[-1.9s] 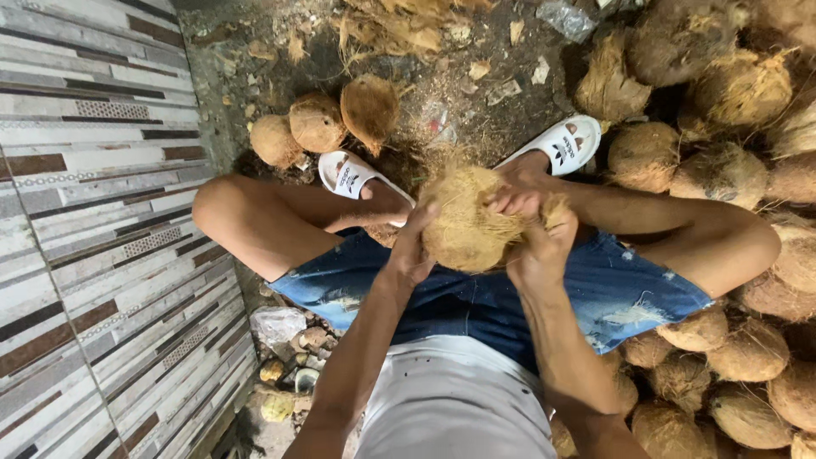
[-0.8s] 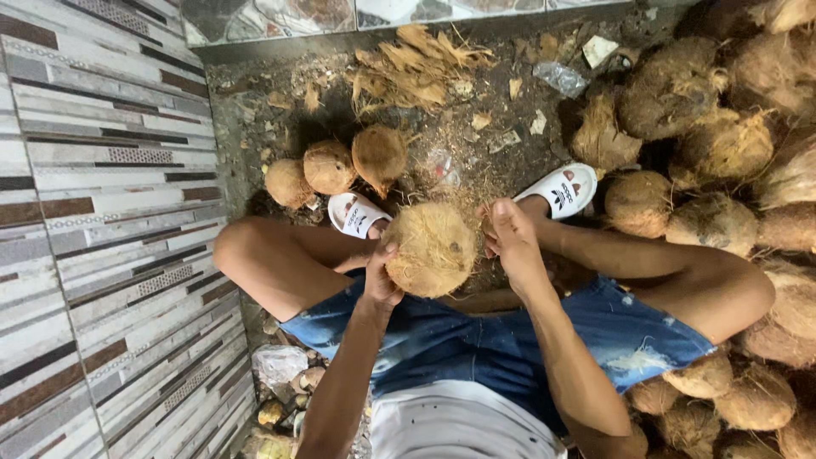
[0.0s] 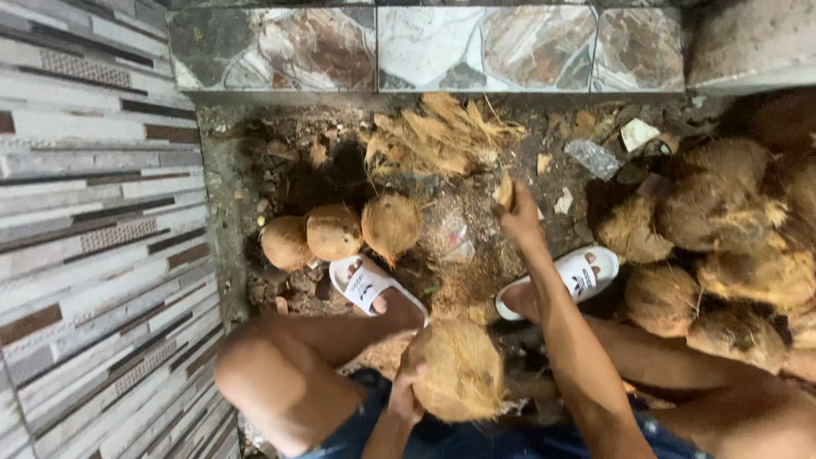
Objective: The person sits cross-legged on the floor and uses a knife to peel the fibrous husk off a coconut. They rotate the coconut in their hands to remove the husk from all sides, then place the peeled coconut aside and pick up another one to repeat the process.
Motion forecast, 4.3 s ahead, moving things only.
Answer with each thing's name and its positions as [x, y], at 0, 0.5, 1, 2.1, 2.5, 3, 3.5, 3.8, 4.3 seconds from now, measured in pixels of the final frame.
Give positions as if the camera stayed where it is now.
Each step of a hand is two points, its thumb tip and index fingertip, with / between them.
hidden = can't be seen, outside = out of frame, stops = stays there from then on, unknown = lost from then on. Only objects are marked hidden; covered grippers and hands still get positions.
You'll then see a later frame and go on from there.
round pale coconut: [455, 370] hidden hidden outside outside [481, 455] [482, 444] [483, 439] [488, 447]
strip of coconut husk: [505, 193] [433, 93] [435, 97] hidden hidden hidden hidden hidden hidden
right hand: [491, 204]/[501, 183] [415, 143]/[449, 95] [426, 161]/[442, 110] outside/[562, 394] outside/[572, 435] outside outside outside/[560, 451] [554, 433]/[546, 422]

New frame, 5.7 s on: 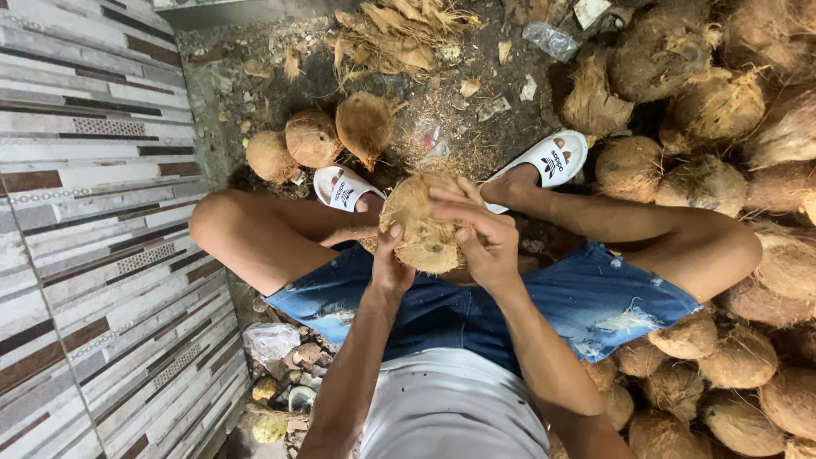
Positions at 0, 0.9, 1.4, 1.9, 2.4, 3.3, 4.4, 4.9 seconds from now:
round pale coconut: [426, 223] [435, 235] [437, 231] [443, 237] [445, 235] [449, 256] [446, 226] [428, 220]
small tuft of coconut husk: hidden hidden hidden hidden hidden hidden [516, 223] [544, 213]
left hand: [399, 226]/[403, 199] [405, 226]/[423, 207] [413, 230]/[433, 205] [416, 229]/[437, 215] [421, 273]/[424, 221] [424, 210]/[449, 215] [416, 232]/[431, 207] [390, 222]/[411, 204]
right hand: [459, 227]/[436, 208] [475, 239]/[447, 207] [443, 246]/[432, 234] [462, 199]/[444, 209] [476, 189]/[459, 214] [455, 267]/[443, 215] [551, 177]/[528, 184] [518, 205]/[522, 211]

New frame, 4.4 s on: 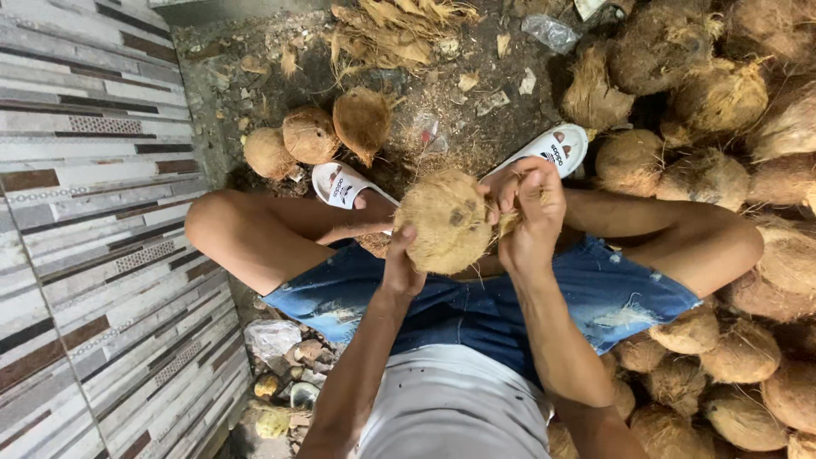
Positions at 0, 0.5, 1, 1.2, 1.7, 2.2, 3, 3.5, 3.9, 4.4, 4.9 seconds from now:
round pale coconut: [444, 222] [425, 215] [429, 218] [420, 214] [396, 202] [401, 206] [380, 197] [405, 229] [398, 213] [387, 189] [401, 187]
small tuft of coconut husk: [513, 219] [541, 210] [499, 213] [536, 205] [553, 252] [500, 221] [464, 114] outside outside outside hidden
left hand: [413, 228]/[429, 203] [387, 217]/[409, 200] [385, 221]/[416, 200] [366, 217]/[402, 197] [341, 210]/[376, 187] [348, 204]/[377, 184] [347, 197]/[366, 183] [378, 237]/[396, 233] unknown
right hand: [549, 173]/[525, 180] [516, 202]/[520, 208] [476, 220]/[493, 232] [521, 218]/[524, 220] [527, 265]/[535, 248] [476, 230]/[475, 214] [448, 123]/[459, 106] [412, 4]/outside [384, 56]/outside outside [392, 175]/[411, 162]

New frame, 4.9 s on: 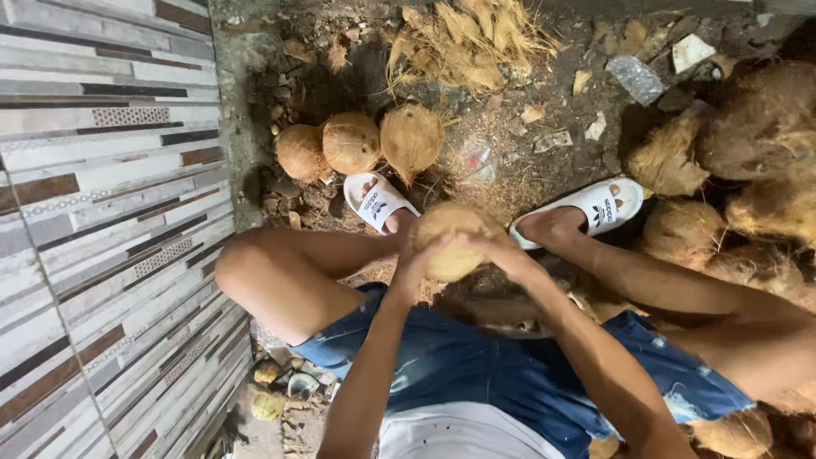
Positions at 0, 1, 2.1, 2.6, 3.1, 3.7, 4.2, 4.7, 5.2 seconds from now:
round pale coconut: [453, 241] [450, 185] [455, 176] stops
pear-shaped coconut with long fibrous tuft: hidden hidden hidden hidden [678, 153] [643, 112] [612, 147] [615, 144] [616, 157]
ragged brown unpeeled coconut: [667, 157] [667, 157] [667, 157] [667, 157] [708, 156] [763, 61] [741, 47] [723, 72] [723, 72]
left hand: [452, 239]/[431, 216] [450, 190]/[435, 182] [502, 186]/[490, 185] [691, 161]/[669, 124] [687, 146]/[691, 137] [632, 144]/[615, 150] [597, 197]/[602, 169] [591, 214]/[582, 173] [570, 197]/[548, 173]
right hand: [451, 238]/[467, 213] [434, 211]/[467, 182] [558, 186]/[562, 173] [734, 119]/[793, 98] [730, 164]/[727, 100] [782, 54]/outside [727, 39]/outside [591, 150]/[658, 129] [595, 158]/[648, 139]

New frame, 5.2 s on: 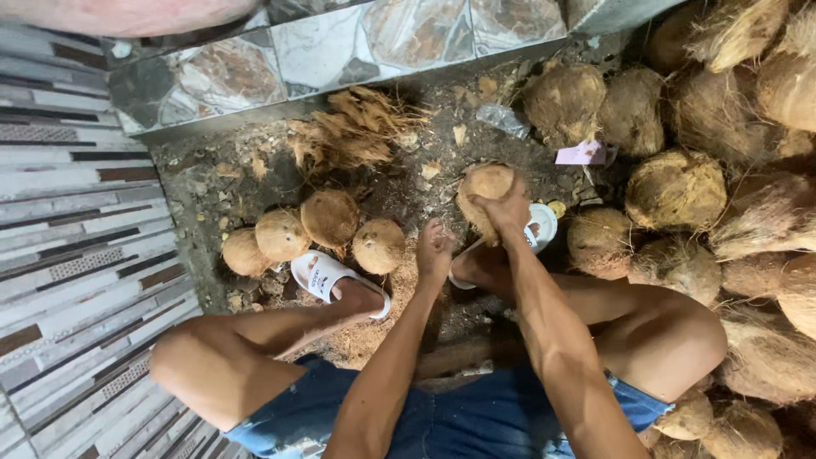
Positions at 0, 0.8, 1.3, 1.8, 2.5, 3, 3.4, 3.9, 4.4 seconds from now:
pear-shaped coconut with long fibrous tuft: [490, 196] [373, 356] [379, 381] [407, 441] [370, 387] [383, 380] [384, 378] [374, 385] [376, 386]
left hand: [454, 243]/[435, 225] [312, 326]/[362, 297] [281, 388]/[346, 338] [413, 400]/[428, 364] [349, 351]/[379, 335] [375, 343]/[393, 329] [371, 339]/[388, 325] [373, 344]/[394, 332] [367, 344]/[391, 343]
right hand: [468, 203]/[515, 173] [437, 391]/[386, 323] [387, 383]/[393, 360] [393, 371]/[382, 366] [380, 386]/[374, 360] [386, 360]/[380, 352] [411, 351]/[402, 356] [374, 357]/[374, 362] [407, 365]/[407, 384]

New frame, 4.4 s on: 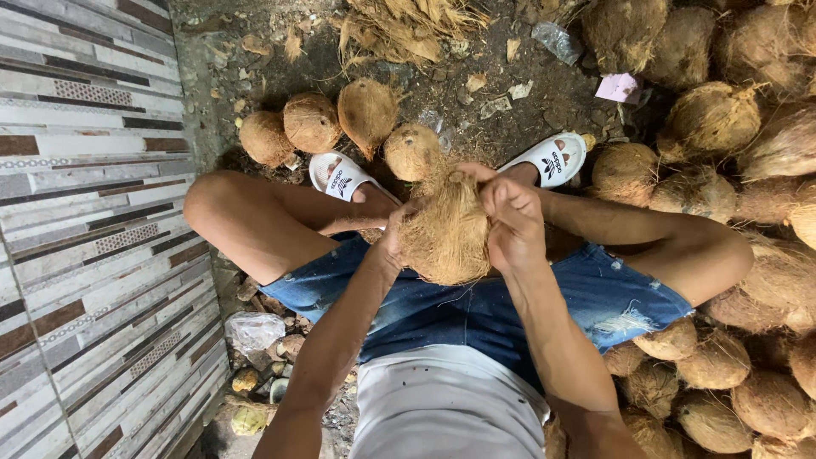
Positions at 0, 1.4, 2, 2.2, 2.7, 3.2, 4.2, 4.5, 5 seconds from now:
pear-shaped coconut with long fibrous tuft: [446, 232] [444, 237] [454, 210] [453, 212] stops
left hand: [432, 199]/[453, 206] [427, 192]/[462, 199] [408, 193]/[434, 197] [412, 203]/[426, 205] [410, 204]/[431, 201] [406, 195]/[437, 196] [406, 210]/[436, 204] [410, 215]/[427, 200] [429, 223]/[389, 205]
right hand: [505, 190]/[496, 215] [510, 199]/[500, 227] [524, 185]/[515, 194] [514, 193]/[529, 164] [503, 182]/[491, 172] [490, 184]/[474, 194] [520, 194]/[504, 183] [468, 208]/[486, 157] [481, 200]/[480, 208]

